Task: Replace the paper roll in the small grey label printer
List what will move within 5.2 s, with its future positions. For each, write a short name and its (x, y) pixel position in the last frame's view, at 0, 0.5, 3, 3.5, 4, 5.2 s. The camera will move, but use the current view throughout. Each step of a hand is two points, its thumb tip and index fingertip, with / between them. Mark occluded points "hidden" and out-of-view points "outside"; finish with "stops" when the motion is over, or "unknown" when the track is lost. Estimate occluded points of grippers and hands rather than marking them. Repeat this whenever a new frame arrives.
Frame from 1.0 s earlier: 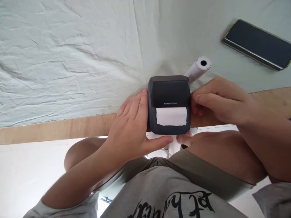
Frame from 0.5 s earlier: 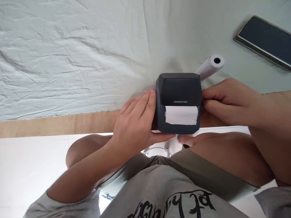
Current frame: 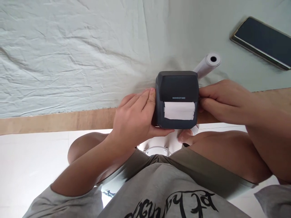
white paper roll with wide black core: hidden hidden hidden (240, 52) (248, 43) (248, 43)
left hand: (179, 127)/(161, 93) (172, 126)/(163, 97) (161, 94)/(170, 76) (164, 93)/(170, 77) stops

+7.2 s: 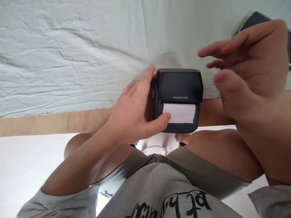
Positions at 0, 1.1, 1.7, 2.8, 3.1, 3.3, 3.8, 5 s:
left hand: (165, 117)/(162, 70) (165, 90)/(157, 87) (174, 134)/(161, 84) (144, 95)/(140, 85) (143, 83)/(139, 101) (139, 89)/(141, 107) (177, 134)/(163, 91) (172, 133)/(161, 88)
right hand: (210, 73)/(214, 57) (190, 92)/(177, 75) (193, 99)/(189, 63) (190, 98)/(188, 63) (191, 98)/(188, 63) (191, 97)/(187, 62) (191, 98)/(187, 63) (194, 99)/(185, 64)

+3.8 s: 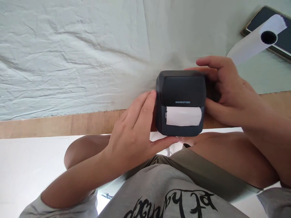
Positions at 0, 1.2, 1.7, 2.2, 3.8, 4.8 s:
white paper roll with narrow core: (183, 115) (183, 115) (183, 115) (183, 115) (262, 44) (215, 60)
left hand: (181, 136)/(166, 93) (176, 135)/(164, 90) (169, 118)/(156, 79) (166, 114)/(159, 83) (170, 125)/(164, 83) (173, 124)/(161, 82)
right hand: (195, 99)/(191, 63) (198, 100)/(189, 64) (200, 99)/(206, 64) unknown

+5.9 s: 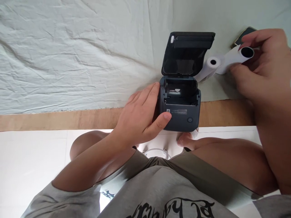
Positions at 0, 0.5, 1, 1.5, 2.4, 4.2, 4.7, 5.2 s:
white paper roll with wide black core: (236, 58) (243, 57) (244, 55) (245, 50) (179, 82) (183, 112) stops
left hand: (174, 115)/(164, 85) (175, 116)/(162, 85) (174, 115)/(164, 84) (169, 116)/(162, 84) (173, 116)/(168, 85) (177, 106)/(170, 71) (171, 88)/(169, 76) (169, 91)/(171, 79)
right hand: (221, 69)/(229, 45) (222, 69)/(235, 39) unknown

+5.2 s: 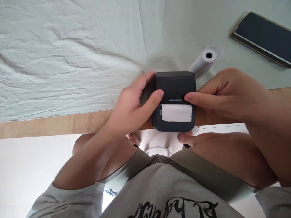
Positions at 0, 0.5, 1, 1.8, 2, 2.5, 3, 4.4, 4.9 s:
white paper roll with wide black core: (178, 112) (178, 112) (178, 112) (178, 112) (178, 112) (178, 112) (178, 112) hidden (258, 37)
left hand: (162, 90)/(165, 77) (162, 90)/(164, 77) (159, 91)/(161, 81) (170, 135)/(160, 90) (172, 135)/(161, 92) (169, 132)/(162, 95) (160, 111)/(157, 85) (148, 110)/(158, 83) (151, 110)/(158, 82)
right hand: (178, 96)/(210, 109) (176, 99)/(212, 110) (173, 97)/(210, 107) (190, 83)/(204, 109) (194, 81)/(206, 109) (183, 106)/(210, 112) (186, 62)/(188, 82) unknown

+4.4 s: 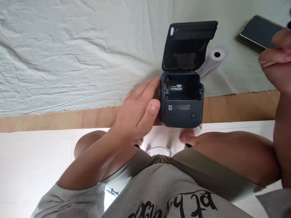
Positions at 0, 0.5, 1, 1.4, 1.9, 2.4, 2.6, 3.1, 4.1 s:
white paper roll with wide black core: hidden (265, 36) (258, 33) stops
white paper roll with narrow core: (212, 61) (212, 61) (212, 61) (212, 61) (212, 62) (211, 59) (212, 58) (225, 67) (219, 73)
left hand: (161, 102)/(166, 80) (163, 102)/(166, 79) (166, 103)/(165, 80) (166, 103)/(167, 80) (167, 104)/(167, 79) (166, 103)/(167, 80) (166, 103)/(167, 80) (168, 105)/(165, 80) (168, 108)/(167, 80)

